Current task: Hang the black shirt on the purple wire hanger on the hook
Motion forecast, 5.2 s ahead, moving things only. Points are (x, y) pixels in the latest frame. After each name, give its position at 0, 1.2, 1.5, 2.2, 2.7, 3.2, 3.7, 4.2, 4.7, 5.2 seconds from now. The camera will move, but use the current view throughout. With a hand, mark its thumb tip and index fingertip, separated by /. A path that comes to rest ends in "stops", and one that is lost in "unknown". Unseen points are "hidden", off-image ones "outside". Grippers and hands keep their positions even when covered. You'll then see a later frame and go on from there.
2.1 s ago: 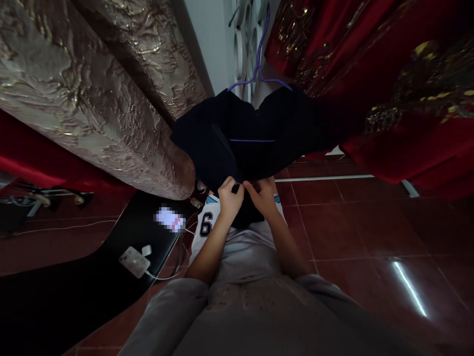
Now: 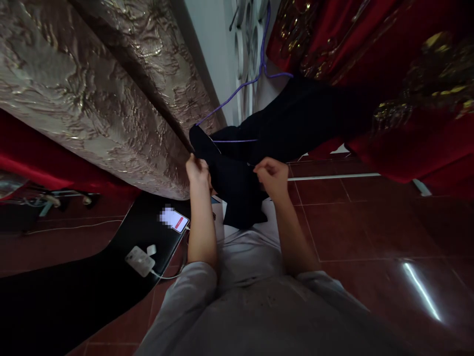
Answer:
black shirt: (256, 158) (242, 185) (251, 178) (252, 176) (249, 174) (252, 174) (245, 171) (251, 172) (269, 158) (267, 151)
right hand: (258, 168)/(258, 173) (245, 158)/(244, 159) (263, 172)/(265, 160) (283, 138)/(296, 148) (285, 141)/(297, 153) (286, 146)/(298, 156) (278, 146)/(292, 157) (308, 153)/(315, 121) unknown

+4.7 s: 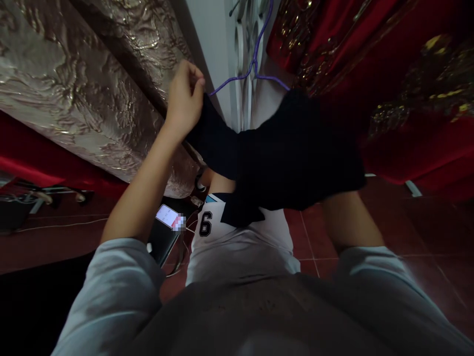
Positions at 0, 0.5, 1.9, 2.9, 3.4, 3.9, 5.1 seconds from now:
black shirt: (267, 158) (264, 151) (243, 155) (245, 144) (247, 143) (245, 141) (254, 156)
purple wire hanger: (252, 74) (257, 72) (211, 100) (246, 80) stops
left hand: (208, 74)/(202, 80) (211, 102)/(208, 103) (177, 103)/(166, 78) (241, 182)/(238, 176) (229, 185)/(221, 183) (239, 180)/(241, 181) (206, 159)/(209, 159)

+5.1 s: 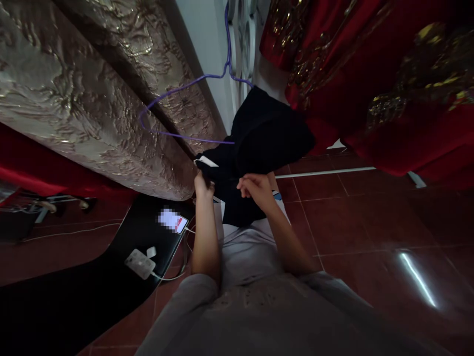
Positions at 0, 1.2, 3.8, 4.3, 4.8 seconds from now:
black shirt: (253, 153) (237, 175) (212, 213) (209, 206) (238, 143)
purple wire hanger: (227, 74) (227, 74) (193, 165) (210, 160) (251, 63)
left hand: (205, 159)/(209, 158) (189, 168)/(188, 169) (239, 145)/(241, 145) (234, 165)/(238, 140) (200, 153)/(195, 145)
right hand: (240, 178)/(239, 188) (241, 136)/(237, 133) (242, 173)/(237, 129) unknown

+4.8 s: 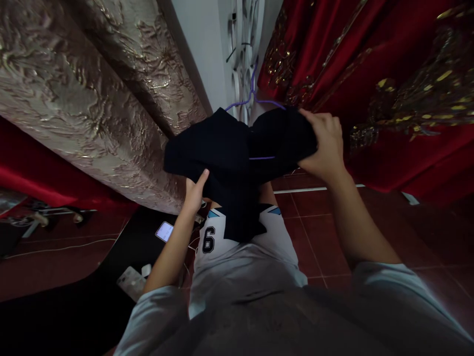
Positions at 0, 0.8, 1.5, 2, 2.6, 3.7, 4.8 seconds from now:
black shirt: (241, 161) (240, 162) (242, 162) (242, 162) (242, 158) (252, 170) (242, 185)
right hand: (293, 150)/(302, 111) (248, 177)/(246, 192) (244, 190)/(246, 202) (243, 190)/(245, 203) (259, 137)/(256, 153) (251, 184)/(254, 194) (253, 150)/(252, 147)

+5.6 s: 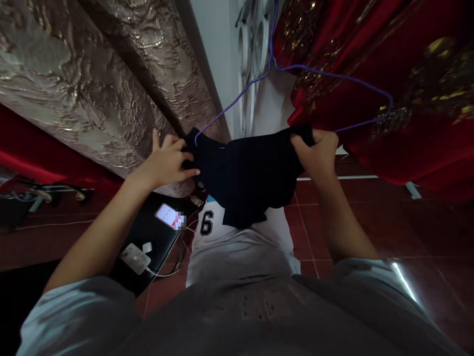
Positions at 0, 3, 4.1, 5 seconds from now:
black shirt: (250, 173) (280, 122) (216, 188) (262, 141)
purple wire hanger: (273, 68) (282, 26) (160, 141) (251, 73)
left hand: (200, 175)/(192, 164) (216, 123)/(214, 107) (182, 145)/(181, 159) (242, 165)/(240, 138)
right hand: (294, 136)/(312, 149) (393, 104)/(385, 95) (264, 149)/(263, 156) (341, 143)/(348, 135)

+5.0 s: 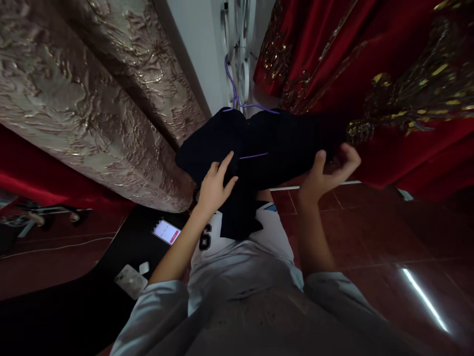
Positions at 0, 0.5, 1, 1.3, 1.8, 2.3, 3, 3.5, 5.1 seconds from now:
black shirt: (253, 156) (246, 155) (244, 156) (241, 158) (244, 162) (251, 173) (245, 203) (237, 185) (256, 158)
left hand: (237, 179)/(233, 155) (228, 184)/(224, 179) (240, 194)/(240, 200) (244, 195)/(243, 200) (239, 148)/(238, 145) (219, 174)/(219, 177) unknown
right hand: (321, 156)/(327, 148) (241, 179)/(244, 192) (240, 187)/(241, 196) (249, 144)/(246, 156) (247, 150)/(249, 162) (271, 177)/(269, 182) (237, 196)/(233, 190) (259, 154)/(255, 147) (358, 100)/(332, 100)

